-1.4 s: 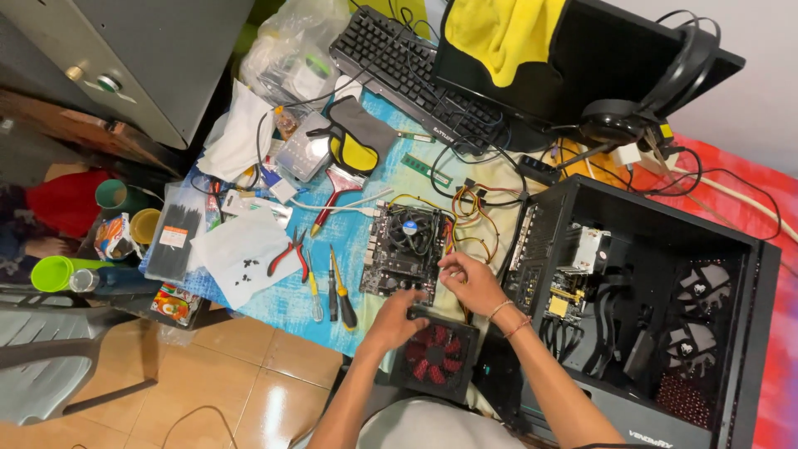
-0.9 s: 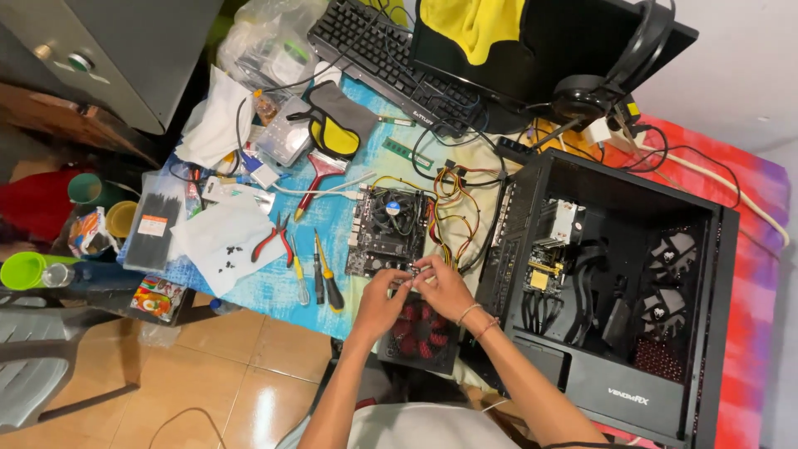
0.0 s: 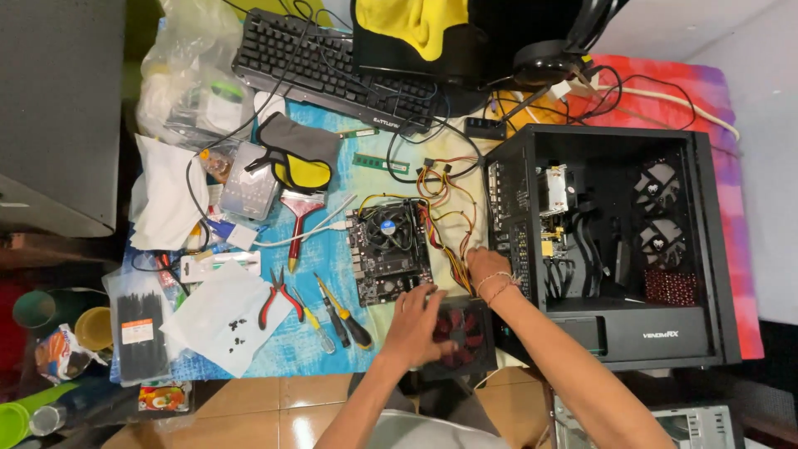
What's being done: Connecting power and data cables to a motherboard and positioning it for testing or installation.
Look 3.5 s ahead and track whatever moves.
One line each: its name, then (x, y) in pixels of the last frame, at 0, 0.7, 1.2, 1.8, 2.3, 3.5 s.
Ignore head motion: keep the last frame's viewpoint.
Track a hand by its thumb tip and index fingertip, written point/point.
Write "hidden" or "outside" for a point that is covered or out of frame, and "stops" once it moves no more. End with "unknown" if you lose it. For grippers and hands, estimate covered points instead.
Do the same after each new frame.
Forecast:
black power supply with red fan: (459, 337) (464, 348) (468, 352) (473, 355) stops
black power cord: (484, 231) (465, 251) (512, 306) (514, 336) (520, 342) (509, 332)
left hand: (456, 346)/(446, 293) (450, 347)/(466, 315) (475, 378)/(442, 300) (473, 375)/(445, 301) (474, 383)/(446, 306) (474, 394)/(448, 318)
right hand: (476, 267)/(475, 259) (469, 256)/(470, 250) (498, 336)/(496, 327) (510, 380)/(503, 385) (510, 384)/(505, 388) (495, 377)/(496, 388)

